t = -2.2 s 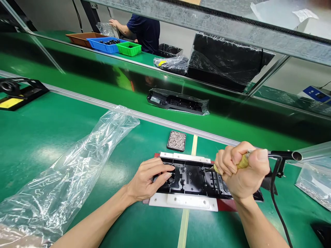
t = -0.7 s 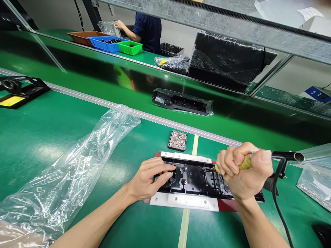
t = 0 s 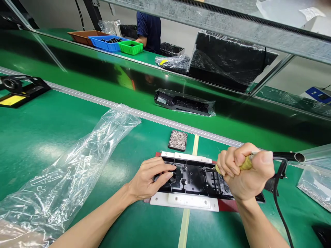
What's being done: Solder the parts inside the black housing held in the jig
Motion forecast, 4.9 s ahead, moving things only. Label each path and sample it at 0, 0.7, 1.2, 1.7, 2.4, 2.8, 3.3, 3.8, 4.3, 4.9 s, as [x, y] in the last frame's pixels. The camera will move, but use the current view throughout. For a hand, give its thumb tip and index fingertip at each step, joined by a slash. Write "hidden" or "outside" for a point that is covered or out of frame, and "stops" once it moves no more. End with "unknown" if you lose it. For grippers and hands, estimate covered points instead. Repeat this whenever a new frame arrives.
soldering iron with yellow handle: [246, 163] [246, 163] [245, 164] [245, 163] [245, 165] [245, 164] [244, 164] [243, 164] [244, 164] [270, 162]

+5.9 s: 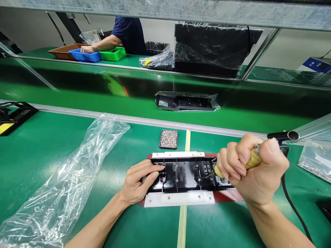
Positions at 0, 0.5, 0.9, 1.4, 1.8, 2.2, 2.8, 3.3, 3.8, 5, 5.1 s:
soldering iron with yellow handle: [250, 161] [237, 165] [229, 175] [224, 179] [222, 180] [219, 180] [215, 181] [218, 178] [245, 172] [217, 174] [209, 175]
right hand: [264, 135]/[249, 165] [250, 141]/[236, 171] [246, 158]/[231, 184] [241, 160]/[225, 187] [235, 161]/[223, 187] [234, 161]/[222, 187] [226, 163]/[219, 188] [229, 159]/[220, 186] [258, 154]/[246, 180] [234, 144]/[216, 182] [223, 145]/[210, 184]

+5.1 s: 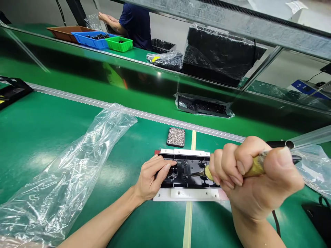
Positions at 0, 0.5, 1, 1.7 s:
soldering iron with yellow handle: [254, 167] [238, 169] [222, 167] [217, 166]
right hand: [277, 141]/[249, 176] [259, 144]/[236, 176] [230, 145]/[220, 174] [228, 145]/[216, 174]

